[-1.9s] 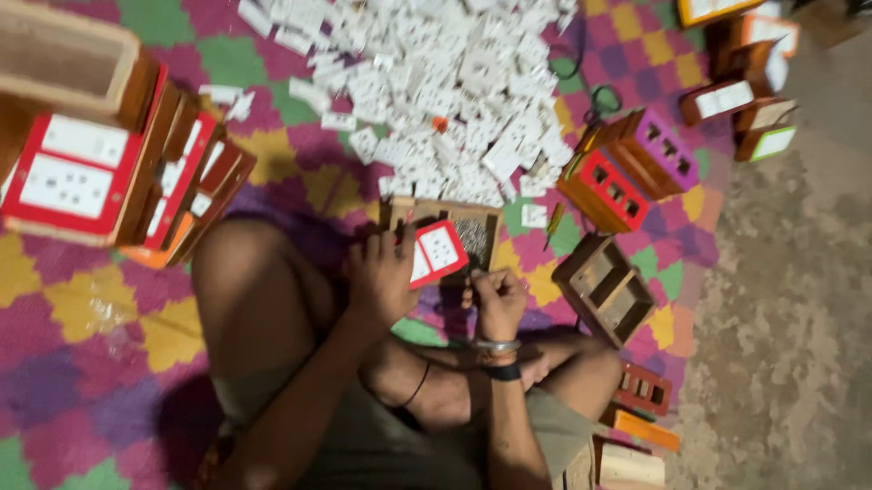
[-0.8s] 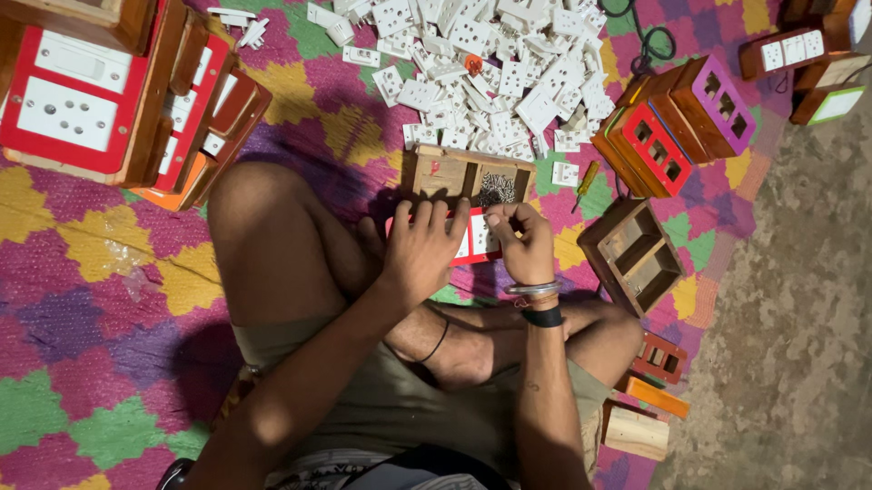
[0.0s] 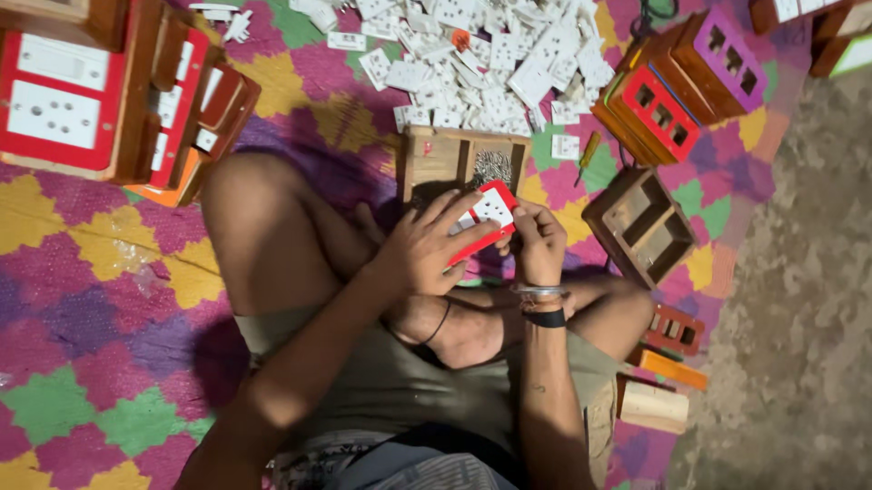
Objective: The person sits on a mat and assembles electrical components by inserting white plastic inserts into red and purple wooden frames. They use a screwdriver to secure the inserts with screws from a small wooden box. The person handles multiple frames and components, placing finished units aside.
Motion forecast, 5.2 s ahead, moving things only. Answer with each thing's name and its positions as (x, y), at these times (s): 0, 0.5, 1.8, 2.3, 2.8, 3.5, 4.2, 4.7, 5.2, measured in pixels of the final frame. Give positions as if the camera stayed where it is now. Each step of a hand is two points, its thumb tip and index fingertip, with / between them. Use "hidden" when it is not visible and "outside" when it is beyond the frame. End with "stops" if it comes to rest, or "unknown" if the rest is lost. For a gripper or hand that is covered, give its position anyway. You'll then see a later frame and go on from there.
red faceplate with white sockets: (473, 222) (439, 206) (474, 233) (476, 236) (483, 237) stops
left hand: (464, 263)/(495, 222) (421, 209)/(451, 179) (469, 237)/(477, 198) (472, 240)/(479, 198) (477, 240)/(487, 200) (482, 244)/(493, 204) (472, 239)/(494, 218) (466, 238)/(496, 228) (464, 239)/(496, 231)
right hand: (520, 210)/(510, 206) (568, 226)/(566, 222) (531, 218)/(534, 208) (535, 216)/(535, 210) (551, 211)/(551, 206) (519, 225)/(513, 219) (518, 222)/(517, 216) stops

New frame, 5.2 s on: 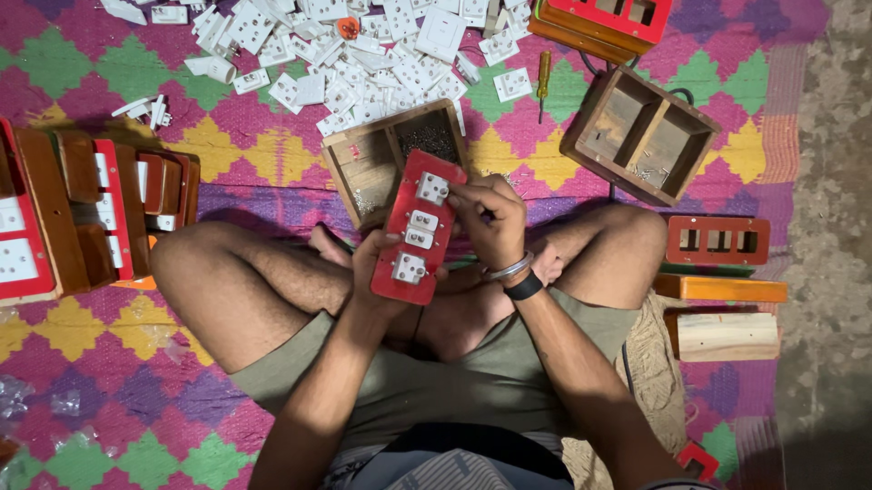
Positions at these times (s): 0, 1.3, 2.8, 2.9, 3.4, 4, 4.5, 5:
red faceplate with white sockets: (418, 227) (410, 224) (403, 219) (405, 220) (430, 237) (429, 242) (423, 242) (433, 248)
left hand: (394, 235)/(431, 213) (382, 228)/(422, 199) (386, 228)/(402, 183) (388, 231)/(404, 184) (425, 253)/(436, 198) (427, 256)/(440, 203) (422, 257)/(436, 202) (428, 262)/(443, 206)
right hand: (454, 203)/(455, 188) (467, 211)/(451, 190) (509, 171)/(503, 167) (507, 171)/(505, 166) (470, 205)/(468, 199) (458, 208)/(457, 201) (449, 211)/(451, 202) (464, 189)/(474, 194)

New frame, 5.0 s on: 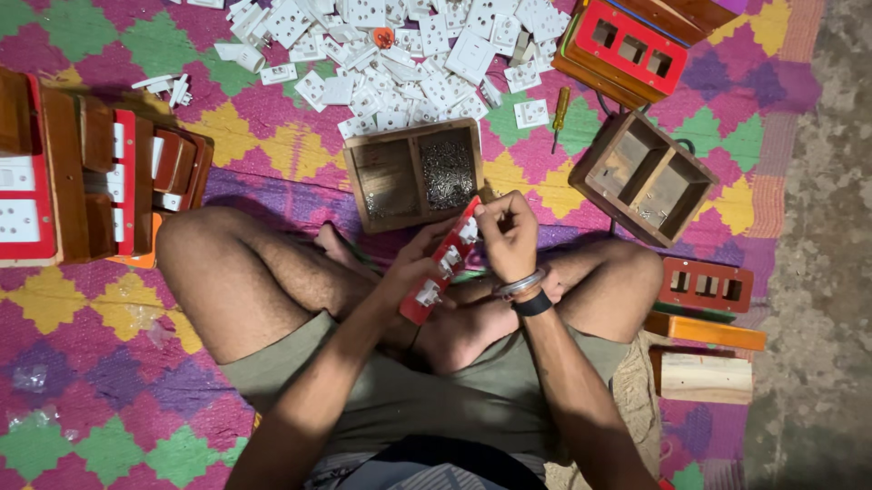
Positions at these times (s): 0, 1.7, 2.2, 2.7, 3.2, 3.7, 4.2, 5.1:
red faceplate with white sockets: (443, 260) outside outside stops
magenta faceplate with three empty cutouts: hidden outside outside outside outside outside outside (405, 234)
open wooden switch box with pale rim: hidden outside outside outside outside outside (660, 6) (430, 247)
left hand: (439, 273)/(458, 221) outside (40, 96)/(37, 70) unknown
right hand: (479, 207)/(488, 213) (483, 208)/(491, 202) (468, 215)/(476, 208) (614, 177)/(623, 176) (647, 172)/(671, 172) outside (665, 45)/(719, 4) (428, 258)/(424, 218)

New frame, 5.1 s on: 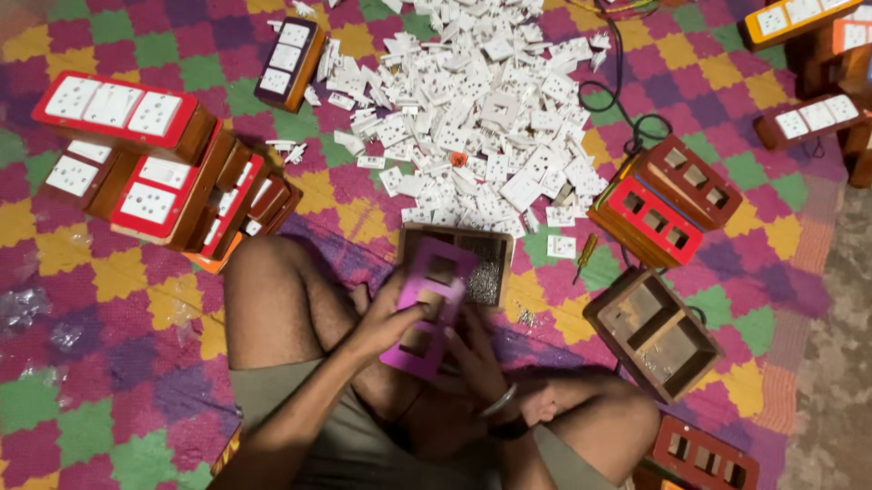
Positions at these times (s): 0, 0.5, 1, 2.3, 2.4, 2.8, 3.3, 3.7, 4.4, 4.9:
magenta faceplate with three empty cutouts: (429, 308) (452, 310) (465, 304) (558, 311) (548, 313) (535, 303) (546, 267) stops
open wooden switch box with pale rim: (447, 324) (469, 315) (481, 312) (575, 291) (572, 295) (564, 284) (583, 279) stops
dark purple faceplate with white sockets: (285, 60) (285, 60) (285, 60) (285, 60) (284, 33) (310, 62) (492, 281) (521, 304) (538, 315) (538, 317)
orange-sided wooden switch box: (302, 68) (302, 68) (302, 68) (302, 68) (307, 50) (338, 74) (495, 298) (517, 313) (533, 318) (531, 307)
left hand: (429, 306)/(424, 261) (443, 302)/(445, 280) (446, 325)/(445, 276) (314, 84)/(250, 54) (314, 81)/(255, 57) (339, 105)/(283, 76) (447, 316)/(458, 246) (461, 334)/(491, 264) (473, 336)/(477, 260) (467, 338)/(475, 265)
right hand: (443, 332)/(449, 299) (452, 338)/(468, 300) (463, 330)/(475, 307) (581, 323)/(591, 309) (579, 326)/(592, 317) (573, 316)/(592, 311) (521, 321)/(530, 282) (534, 341)/(535, 311) (549, 345)/(546, 310) (547, 351)/(546, 316)

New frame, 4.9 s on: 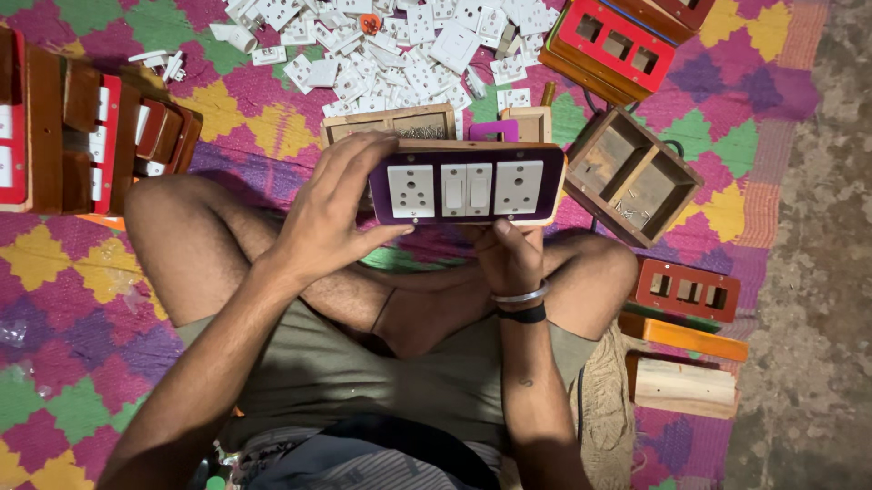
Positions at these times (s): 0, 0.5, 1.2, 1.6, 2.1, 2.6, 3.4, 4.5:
dark purple faceplate with white sockets: (466, 186) (467, 188) (451, 187) (403, 131) (288, 95) (300, 95) (267, 83) (448, 190)
orange-sided wooden switch box: (471, 180) (471, 181) (458, 197) (461, 189) (470, 181) (470, 181) (464, 183) (457, 208)
left hand: (406, 232)/(387, 143) (408, 233)/(389, 145) (413, 234)/(396, 147) (367, 222)/(378, 153) (211, 195)/(336, 143) (260, 207)/(327, 139) (251, 218)/(318, 132) (413, 241)/(384, 160)
right hand: (501, 224)/(496, 187) (501, 223)/(496, 183) (487, 219)/(482, 185) (504, 212)/(499, 175) (503, 209)/(501, 174) (503, 209)/(502, 169) (499, 211)/(503, 170) (490, 226)/(479, 205)

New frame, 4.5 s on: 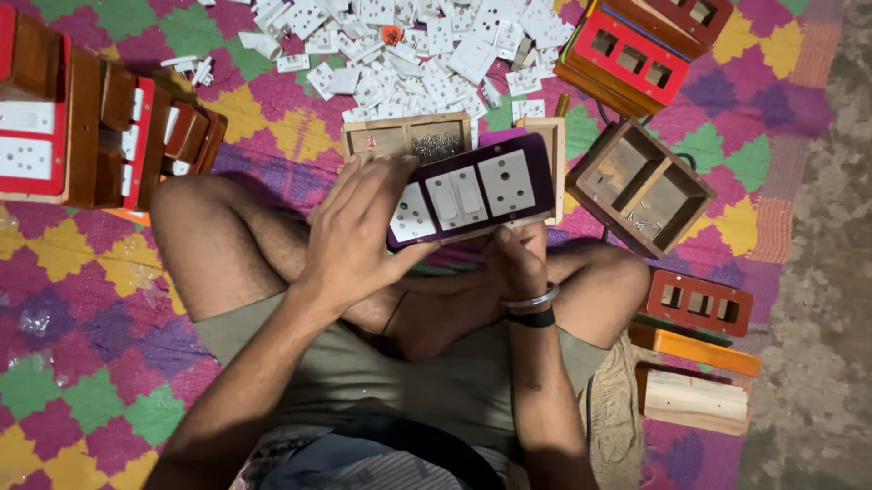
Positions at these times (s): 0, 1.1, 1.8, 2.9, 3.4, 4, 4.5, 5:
dark purple faceplate with white sockets: (463, 195) (444, 182) (468, 224) (446, 241) (432, 251) stops
orange-sided wooden switch box: (471, 212) (461, 209) (479, 186) (444, 206) (433, 215) stops
left hand: (430, 241)/(406, 161) (421, 243)/(405, 175) (427, 263)/(418, 191) (402, 266)/(379, 204) (331, 232)/(364, 217) (330, 225)/(357, 215) (331, 219)/(355, 209) (342, 222)/(364, 212)
right hand: (504, 231)/(494, 210) (497, 208)/(495, 177) (503, 245)/(497, 199) (531, 228)/(532, 185) (522, 244)/(523, 204) (521, 244)/(522, 203) (518, 241)/(515, 205) (519, 235)/(513, 216)

